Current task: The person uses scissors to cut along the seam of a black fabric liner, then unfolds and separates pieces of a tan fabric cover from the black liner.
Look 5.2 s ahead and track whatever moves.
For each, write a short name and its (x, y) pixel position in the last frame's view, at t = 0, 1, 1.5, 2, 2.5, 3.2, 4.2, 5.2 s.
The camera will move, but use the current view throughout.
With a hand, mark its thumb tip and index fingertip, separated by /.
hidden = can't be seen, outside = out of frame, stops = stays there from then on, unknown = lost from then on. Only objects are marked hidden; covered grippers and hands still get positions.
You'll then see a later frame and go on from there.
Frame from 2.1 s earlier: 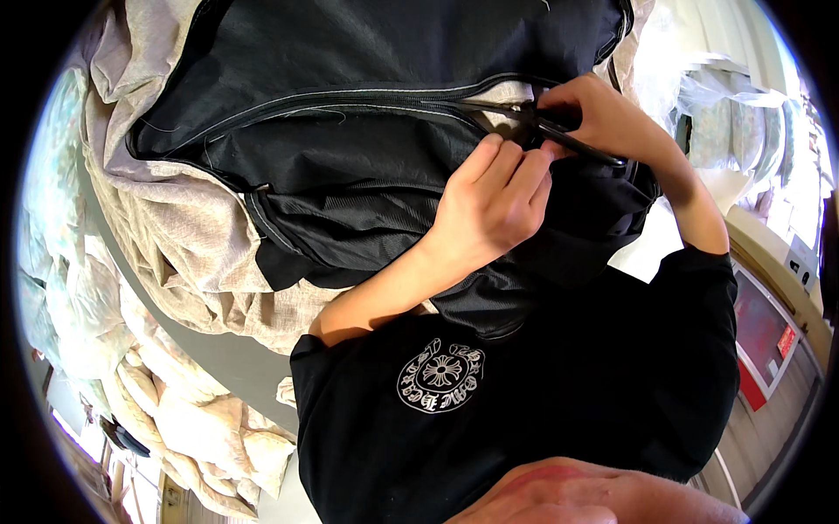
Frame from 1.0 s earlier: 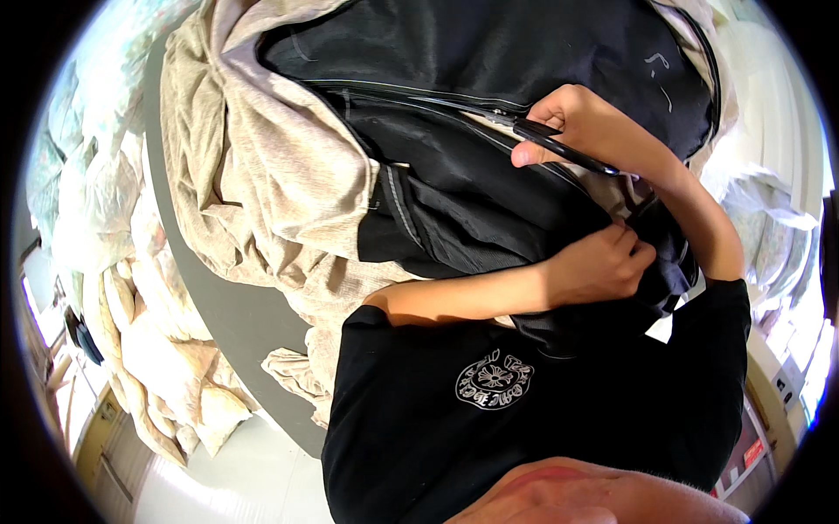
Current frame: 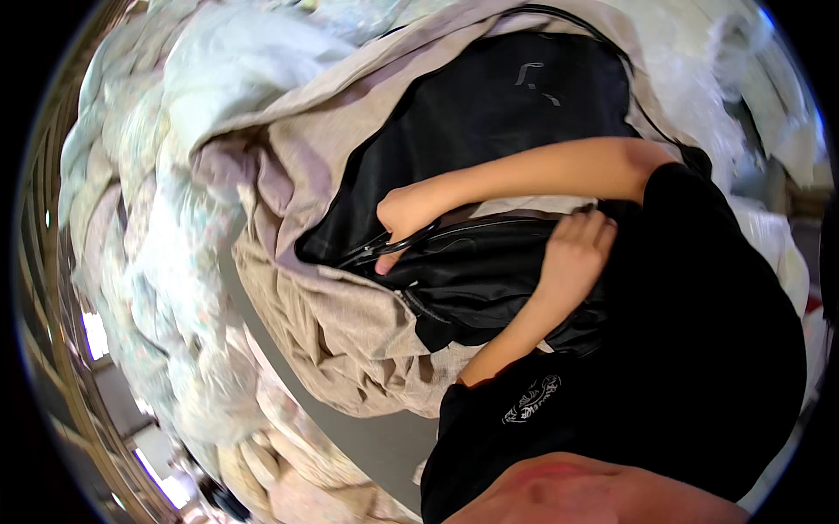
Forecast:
black-handled scissors: (374, 249) (642, 113) (612, 67) (595, 91) (595, 92) (591, 93) (612, 78) (457, 129)
tan cover with shiny black liner: (419, 236) (458, 215) (468, 221) stops
tan cover with matte black panel: hidden (483, 476) (502, 416) (441, 486) (400, 434) (396, 378) hidden (438, 294)
left hand: (608, 231)/(609, 221) (443, 204)/(423, 181) (470, 435)/(480, 434) outside (375, 295)/(382, 306) (383, 410)/(389, 408) (322, 464)/(275, 457) (578, 265)/(562, 249)
right hand: (383, 259)/(419, 217) (626, 108)/(617, 112) (591, 49)/(580, 61) (568, 87)/(571, 94) (573, 93)/(575, 99) (573, 96)/(575, 100) (593, 75)/(585, 87) (474, 135)/(452, 115)

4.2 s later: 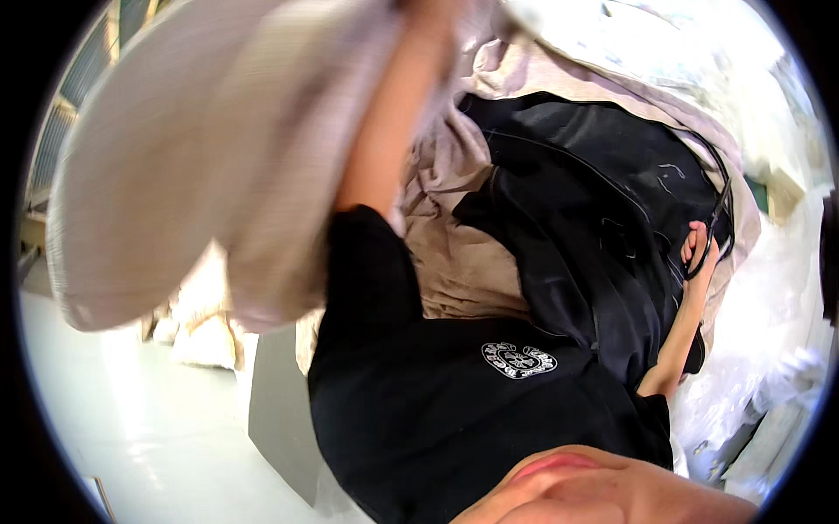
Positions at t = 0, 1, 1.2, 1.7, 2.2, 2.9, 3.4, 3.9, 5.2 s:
black-handled scissors: (709, 236) (603, 130) (781, 237) (738, 374) (731, 440) (732, 228) (693, 238) (692, 252) (600, 163)
tan cover with matte black panel: (236, 157) (495, 192) (564, 199) (605, 230) (666, 239) (626, 243) (563, 213) (555, 206) (512, 206)
crumpled tan fabric cover: (303, 370) (303, 370) (303, 370) (303, 370) (303, 370) (303, 370) (303, 370) (316, 227) (309, 255)
left hand: (367, 129)/(350, 102) (574, 285)/(576, 269) (461, 367)/(500, 377) (567, 77)/(557, 88) (730, 71)/(735, 78) (639, 48)/(633, 42) (445, 62)/(437, 60) (411, 84)/(399, 79) (358, 197)/(350, 187)
right hand: (701, 219)/(690, 222) (608, 141)/(608, 123) (770, 231)/(770, 224) (732, 360)/(724, 368) (737, 426)/(732, 430) (714, 225)/(730, 245) (680, 240)/(688, 236) (679, 247)/(682, 252) (612, 190)/(598, 158)

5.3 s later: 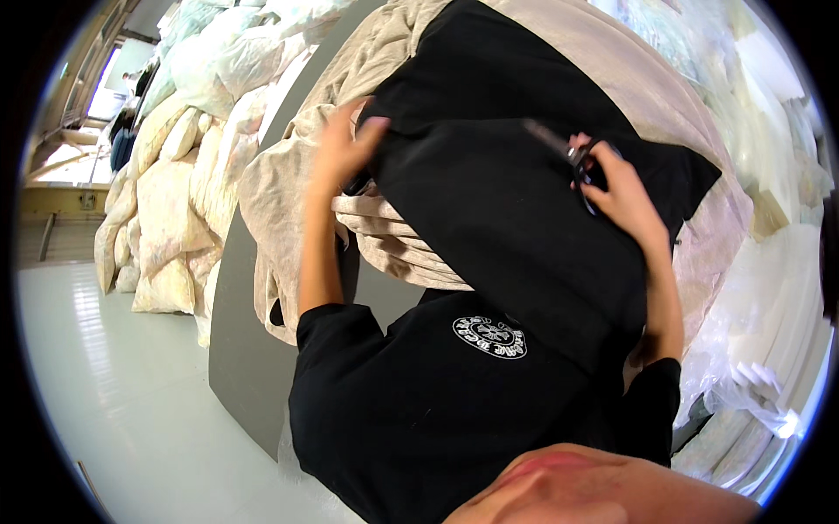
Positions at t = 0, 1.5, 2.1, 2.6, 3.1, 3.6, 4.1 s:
black-handled scissors: (577, 157) (743, 260) (676, 378) (653, 497) (691, 434) (616, 250) (632, 259)
tan cover with matte black panel: (505, 170) (569, 208) (607, 229) (563, 262) (533, 243) (522, 222) (529, 207)
left hand: (375, 122)/(364, 102) (488, 82)/(478, 76) (537, 195)/(547, 178) (442, 252)/(480, 249) (404, 165)/(394, 166) (346, 166)/(352, 155) (430, 137)/(424, 125)
right hand: (591, 180)/(585, 151) (729, 247)/(736, 247) (660, 367)/(676, 369) (655, 475)/(662, 480) (704, 416)/(706, 417) (620, 269)/(627, 254) (617, 264)/(627, 263)

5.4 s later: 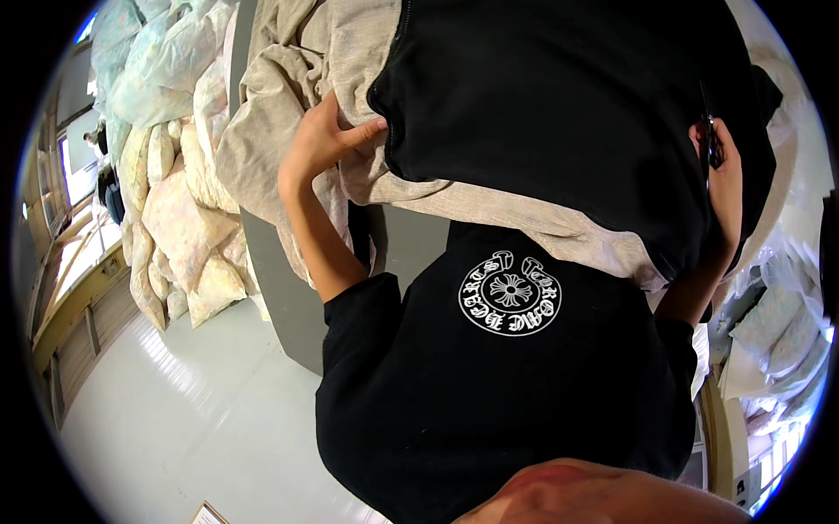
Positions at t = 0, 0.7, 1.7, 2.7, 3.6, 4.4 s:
black-handled scissors: (709, 134) (706, 145) (760, 212) (738, 180) (739, 173) (736, 183)
tan cover with matte black panel: (537, 118) (552, 123) (626, 136) (604, 63) (637, 106) (613, 102)
left hand: (385, 122)/(339, 115) (337, 107)/(324, 120) (770, 164)/(785, 179) (727, 163)/(728, 164) (727, 164)/(733, 165) (725, 161)/(739, 161)
right hand: (689, 131)/(696, 133) (689, 137)/(698, 129) (750, 214)/(751, 224) (731, 182)/(736, 188) (730, 178)/(732, 183) (728, 172)/(730, 174)

